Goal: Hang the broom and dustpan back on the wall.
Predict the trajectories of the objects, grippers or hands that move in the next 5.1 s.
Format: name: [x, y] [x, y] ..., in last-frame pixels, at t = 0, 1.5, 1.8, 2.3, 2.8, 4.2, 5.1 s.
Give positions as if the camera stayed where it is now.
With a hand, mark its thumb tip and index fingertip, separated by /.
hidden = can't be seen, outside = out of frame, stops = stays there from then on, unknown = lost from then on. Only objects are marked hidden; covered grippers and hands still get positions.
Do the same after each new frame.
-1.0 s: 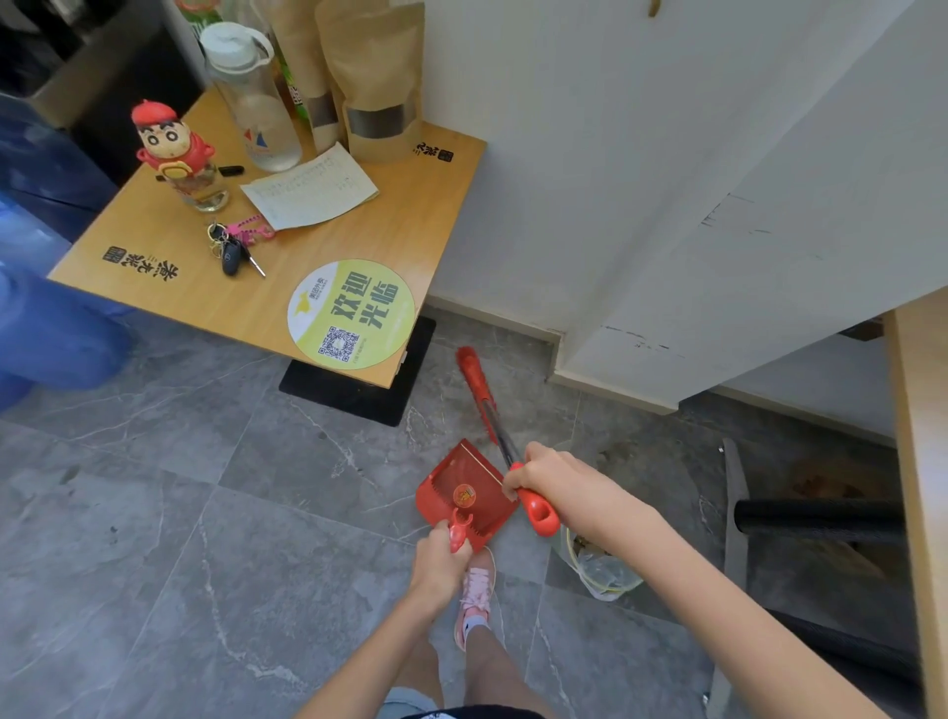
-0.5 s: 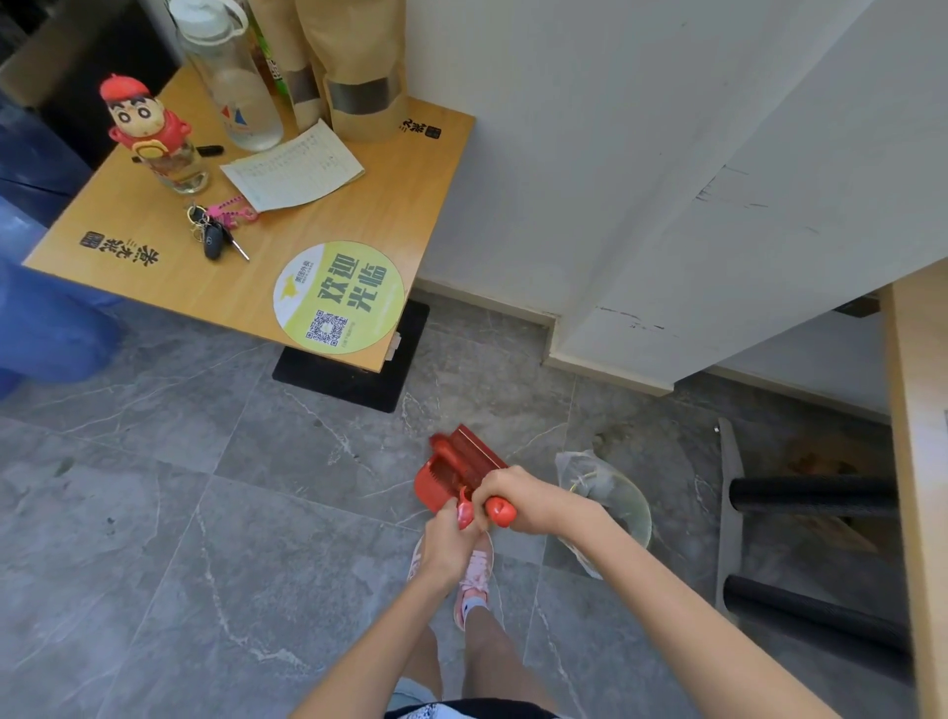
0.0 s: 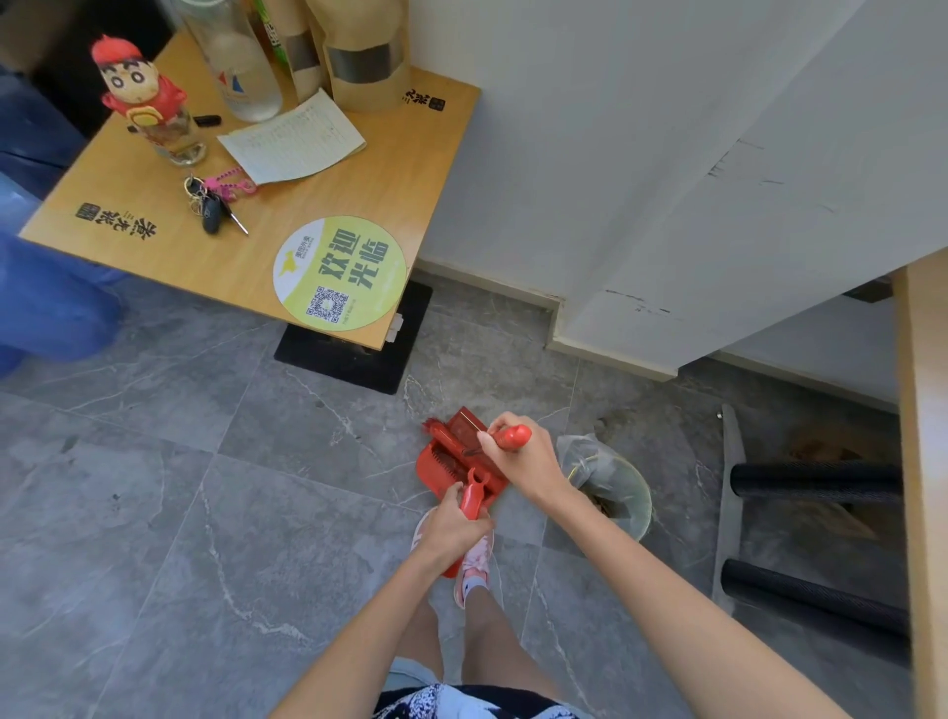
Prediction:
red broom with metal shaft: [465, 449] [461, 459] [461, 444] [519, 388] [608, 305] [652, 150] [619, 90]
red long-handled dustpan: [453, 465] [445, 463] [445, 453] [516, 450] [575, 441] [558, 266] [562, 154]
left hand: [497, 522]/[469, 492] [478, 509]/[485, 488] [495, 482]/[499, 471] [523, 402]/[527, 392] [582, 231]/[574, 199] [624, 5]/outside [658, 44]/[642, 46]
right hand: [479, 438]/[491, 442] [475, 489]/[471, 459] [500, 468]/[481, 447] [538, 354]/[523, 334] [630, 195]/[641, 131] outside [642, 10]/outside

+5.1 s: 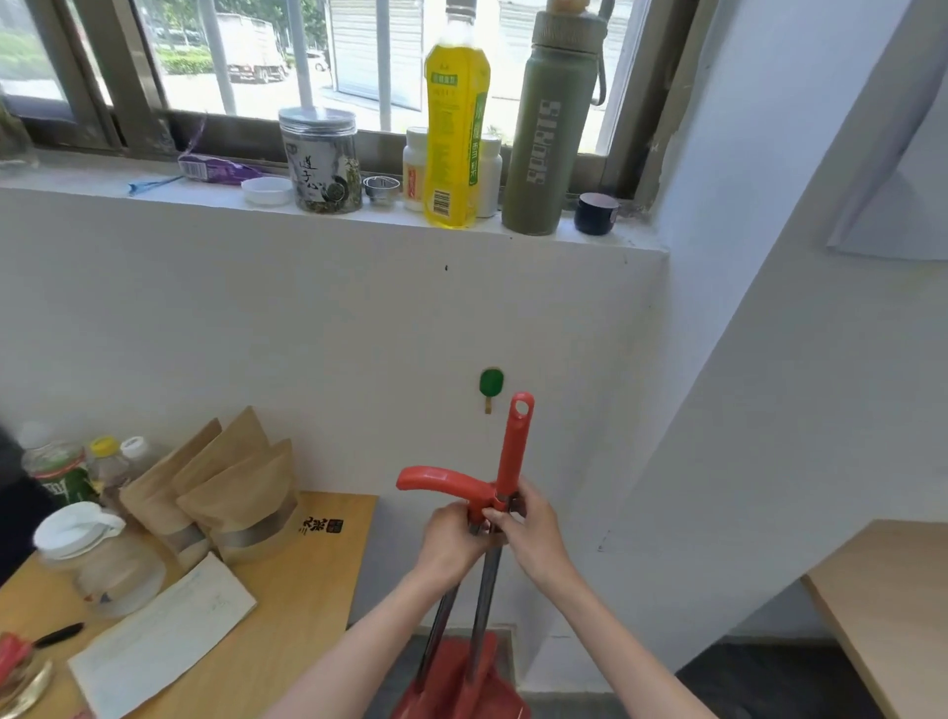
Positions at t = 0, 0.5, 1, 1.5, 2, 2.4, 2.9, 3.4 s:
red broom with metal shaft: [487, 586] [472, 548] [477, 528] [473, 534] [476, 536] [476, 539] [472, 531] [469, 540]
red long-handled dustpan: [449, 685] [445, 627] [462, 590] [461, 600] [462, 595] [464, 595] [458, 580] [450, 615]
left hand: [509, 533]/[497, 527] [490, 512]/[488, 497] [484, 498]/[488, 484] [485, 506]/[480, 495] [484, 508]/[481, 494] [487, 508]/[479, 501] [482, 499]/[477, 495] [472, 516]/[462, 532]
right hand: [487, 514]/[484, 488] [478, 494]/[469, 472] [483, 483]/[473, 466] [475, 490]/[467, 474] [479, 489]/[470, 472] [480, 494]/[472, 484] [476, 488]/[469, 480] [488, 499]/[490, 495]

